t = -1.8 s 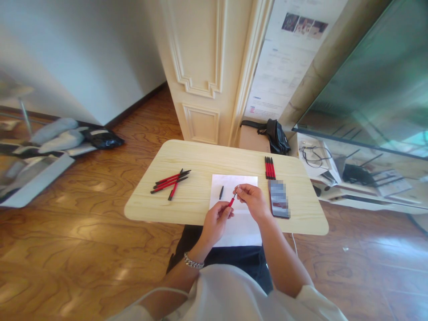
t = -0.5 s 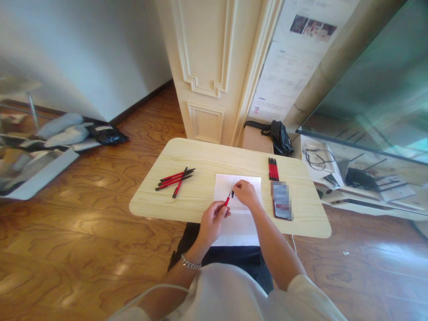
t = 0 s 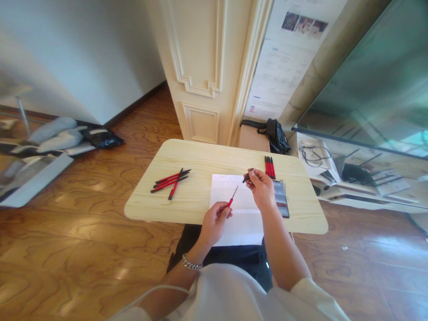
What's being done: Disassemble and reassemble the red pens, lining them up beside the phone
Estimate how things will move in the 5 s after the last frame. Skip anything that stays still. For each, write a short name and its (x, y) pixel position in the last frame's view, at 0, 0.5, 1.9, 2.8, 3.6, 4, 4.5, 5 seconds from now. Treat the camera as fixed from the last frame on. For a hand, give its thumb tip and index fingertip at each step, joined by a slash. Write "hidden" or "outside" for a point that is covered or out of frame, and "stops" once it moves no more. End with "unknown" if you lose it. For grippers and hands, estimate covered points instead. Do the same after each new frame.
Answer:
red pen: (229, 204) (230, 206) (234, 208) (233, 210) (234, 210) (234, 210) (234, 209) (225, 196)
black pen tip section: (247, 177) (244, 180) (240, 191) (237, 195) (237, 194) (238, 195) (237, 195) (209, 191)
left hand: (230, 210)/(230, 206) (230, 209)/(231, 207) (236, 210)/(237, 211) (235, 209)/(235, 209) (236, 209)/(237, 210) (236, 211)/(235, 212) (237, 212)/(235, 213) (230, 198)/(228, 197)
right hand: (252, 174)/(249, 172) (249, 176)/(246, 174) (240, 192)/(239, 193) (240, 190)/(237, 188) (240, 190)/(235, 189) (237, 191)/(235, 194) (237, 190)/(233, 192) (237, 200)/(236, 199)

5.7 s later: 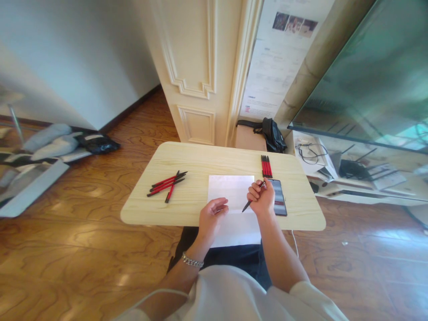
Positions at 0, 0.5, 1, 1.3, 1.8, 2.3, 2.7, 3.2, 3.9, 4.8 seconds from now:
red pen: (255, 196) (256, 196) (268, 185) (259, 181) (256, 185) (256, 184) (268, 182) (265, 187) (247, 194) (274, 166)
black pen tip section: (246, 207) (248, 207) (254, 185) (247, 177) (245, 181) (247, 181) (256, 192) (255, 197) (232, 190) (272, 158)
left hand: (229, 209)/(226, 201) (230, 205)/(230, 199) (241, 193)/(243, 187) (240, 193)/(242, 186) (240, 193)/(242, 186) (240, 193)/(242, 186) (240, 193)/(242, 187) (242, 210)/(244, 206) (244, 195)/(248, 195) (247, 203)/(247, 200)
right hand: (268, 178)/(260, 185) (270, 177)/(262, 183) (284, 177)/(266, 179) (258, 176)/(255, 178) (248, 182)/(246, 182) (250, 180)/(249, 182) (263, 176)/(259, 177) (280, 176)/(267, 189) (262, 199)/(259, 197) (274, 169)/(275, 169)

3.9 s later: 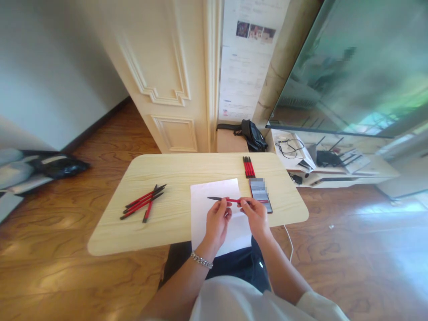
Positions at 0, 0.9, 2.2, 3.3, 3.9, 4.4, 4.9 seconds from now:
red pen: (229, 200) (256, 166) (253, 167) stops
black pen tip section: (214, 198) (253, 159) stops
red pen: (141, 206) (141, 206) (141, 206) (187, 204) (215, 213) (216, 216) (220, 215)
black pen tip section: (158, 195) (158, 195) (158, 195) (191, 192) (216, 199) stops
left hand: (227, 201)/(231, 200) (230, 209)/(231, 205) (161, 214)/(161, 211) (188, 207)/(187, 203) (217, 211)/(218, 212) (203, 218)/(203, 220) (204, 218)/(204, 220)
right hand: (244, 202)/(242, 200) (257, 169)/(258, 168) (243, 177)/(243, 180) (234, 199)/(233, 201) (233, 203)/(231, 207) (225, 202)/(226, 205) (214, 198)/(222, 201)

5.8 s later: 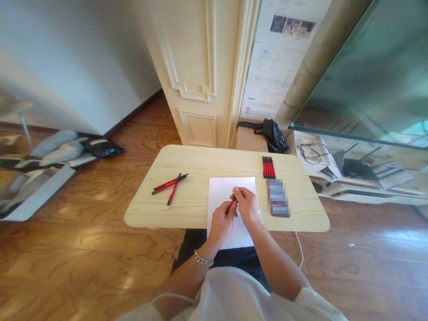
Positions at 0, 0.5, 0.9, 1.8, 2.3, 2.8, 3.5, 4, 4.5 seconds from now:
red pen: (231, 207) (233, 211) (233, 213) (231, 213) (231, 213) (228, 214) (219, 215) (223, 218) (223, 217)
black pen tip section: (235, 196) (235, 195) (235, 195) (233, 197) (234, 194) (239, 181) (227, 196) stops
thin ink refill: hidden hidden hidden hidden hidden (233, 197) (221, 199) (226, 201) (225, 201)
left hand: (237, 205)/(237, 210) (236, 205)/(239, 210) (235, 205)/(240, 208) (235, 207)/(239, 206) (235, 206)/(237, 202) (231, 210)/(235, 206) (222, 208)/(226, 204) (227, 210)/(229, 207) (227, 209)/(229, 205)
right hand: (236, 189)/(233, 194) (237, 190)/(234, 193) (237, 191)/(235, 191) (237, 191)/(234, 191) (236, 193)/(234, 190) (242, 179)/(240, 177) (229, 190)/(229, 195) (235, 189)/(235, 194) (233, 194)/(233, 200)

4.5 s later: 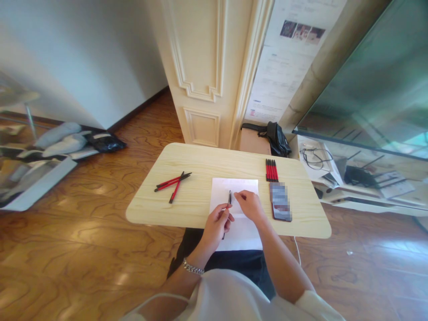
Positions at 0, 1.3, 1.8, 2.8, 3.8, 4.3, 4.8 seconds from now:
red pen: (226, 218) (236, 220) (235, 221) (237, 218) (249, 197) (249, 193) (249, 189)
thin ink refill: (229, 202) (243, 192) stops
left hand: (230, 210)/(232, 206) (237, 206)/(243, 211) (237, 207)/(242, 214) (237, 205)/(238, 209) (233, 215)/(235, 214) (235, 213)/(235, 211) (238, 216)/(237, 214)
right hand: (236, 196)/(235, 201) (242, 202)/(235, 203) (241, 202)/(237, 199) (238, 213)/(237, 210) (254, 195)/(252, 195) (257, 192)/(255, 193) (248, 189)/(251, 192)

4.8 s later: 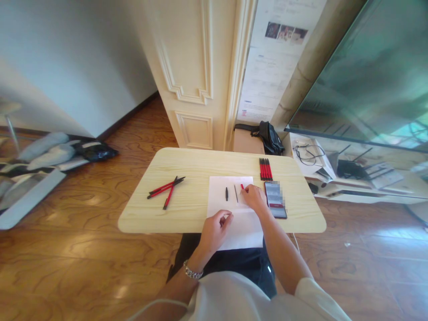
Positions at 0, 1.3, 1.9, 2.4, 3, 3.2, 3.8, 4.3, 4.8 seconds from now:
red pen: (243, 190) (227, 204) (230, 206) (228, 205) (230, 208) (231, 208) (230, 208) (219, 206) (218, 206)
thin ink refill: (236, 193) (236, 193) (236, 193) (234, 190) (243, 184) (241, 186) (234, 196) (219, 194) (217, 194)
left hand: (233, 218)/(233, 216) (229, 209)/(230, 209) (231, 211)/(232, 208) (230, 210)/(231, 208) (232, 212)/(233, 206) (232, 212)/(234, 206) (232, 213)/(234, 208) (222, 210)/(222, 205) (220, 210)/(221, 205)
right hand: (243, 190)/(246, 193) (241, 193)/(239, 192) (235, 199)/(233, 198) (236, 192)/(237, 193) (247, 181)/(247, 180) (245, 183)/(245, 183) (235, 199)/(233, 200) (232, 193)/(230, 192) (230, 193)/(228, 191)

